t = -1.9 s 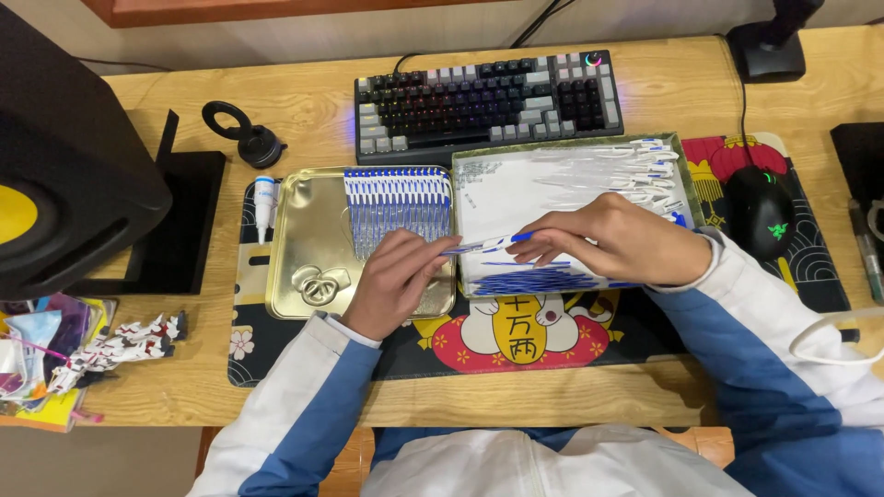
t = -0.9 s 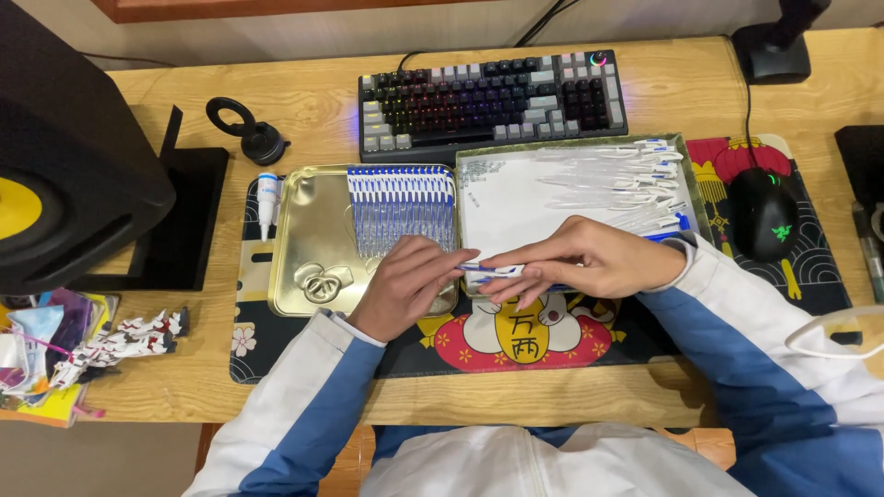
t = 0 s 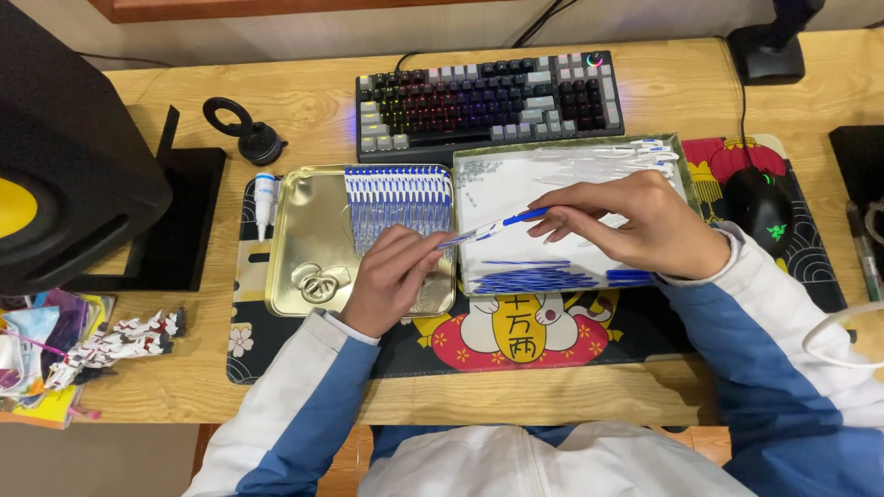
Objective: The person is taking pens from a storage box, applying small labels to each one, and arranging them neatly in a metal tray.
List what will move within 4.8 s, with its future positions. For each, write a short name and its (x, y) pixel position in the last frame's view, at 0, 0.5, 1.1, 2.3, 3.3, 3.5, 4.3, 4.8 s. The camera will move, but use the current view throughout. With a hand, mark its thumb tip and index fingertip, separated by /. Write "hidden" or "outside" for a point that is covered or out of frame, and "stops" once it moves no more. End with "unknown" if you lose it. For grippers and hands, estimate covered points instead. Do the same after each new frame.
clear pen with blue insert and white clip: (478, 233) (475, 233) (481, 238) (480, 254) (490, 263) (488, 262) (388, 181) (338, 204)
left hand: (440, 254)/(454, 232) (437, 254)/(452, 232) (443, 259)/(456, 238) (445, 262)/(459, 244) (459, 275)/(470, 255) (459, 275)/(473, 247) (387, 227)/(385, 193) (347, 229)/(336, 208)
right hand: (558, 213)/(530, 210) (554, 205)/(531, 206) (541, 228)/(517, 223) (536, 255)/(504, 245) (486, 275)/(475, 266) (486, 274)/(472, 261) (511, 221)/(492, 174) (521, 226)/(511, 218)

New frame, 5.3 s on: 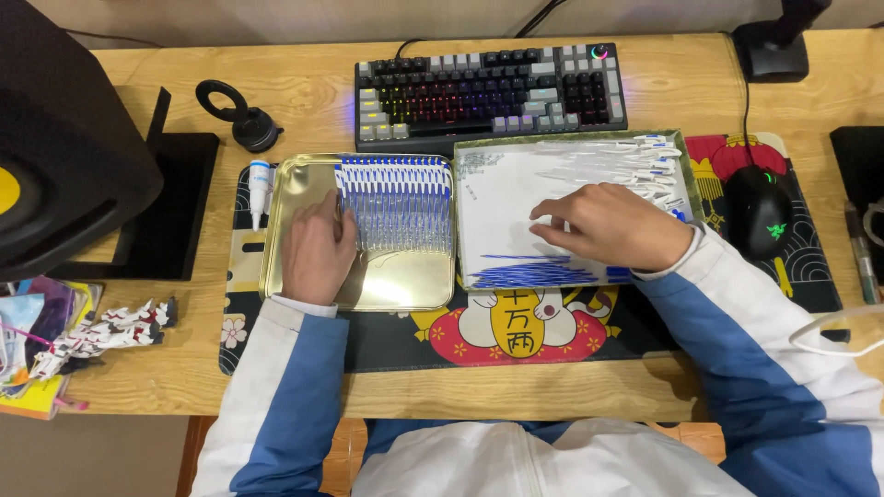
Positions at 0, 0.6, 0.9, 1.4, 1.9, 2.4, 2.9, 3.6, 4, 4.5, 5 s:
clear pen barrel with white clip: hidden hidden hidden (595, 185) (530, 220) (469, 244) (456, 204) (448, 201) stops
left hand: (349, 214)/(336, 196) (348, 207)/(337, 186) (347, 206)/(337, 188) (346, 204)/(342, 196) (351, 202)/(358, 182) (447, 254)/(464, 235) (419, 230)/(430, 209) stops
right hand: (541, 227)/(537, 219) (606, 202)/(605, 189) (607, 200)/(603, 184) (605, 189)/(615, 178) (529, 223)/(535, 221) (481, 250)/(471, 241) (490, 229)/(476, 213) (491, 225)/(492, 225) (495, 234)/(477, 225) (499, 226)/(493, 223) (507, 227)/(507, 224)

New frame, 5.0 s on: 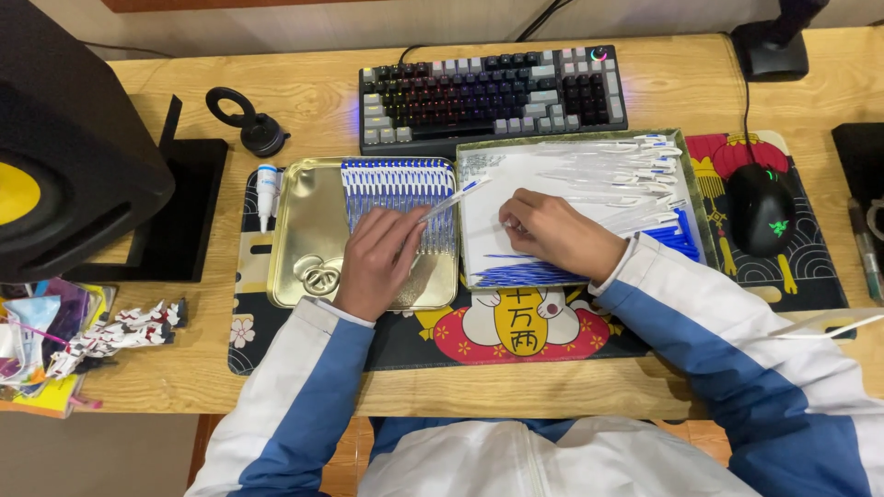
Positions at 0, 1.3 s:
clear pen barrel with white clip: (452, 200) (471, 210)
right hand: (510, 228)/(509, 225) (520, 193)/(511, 192)

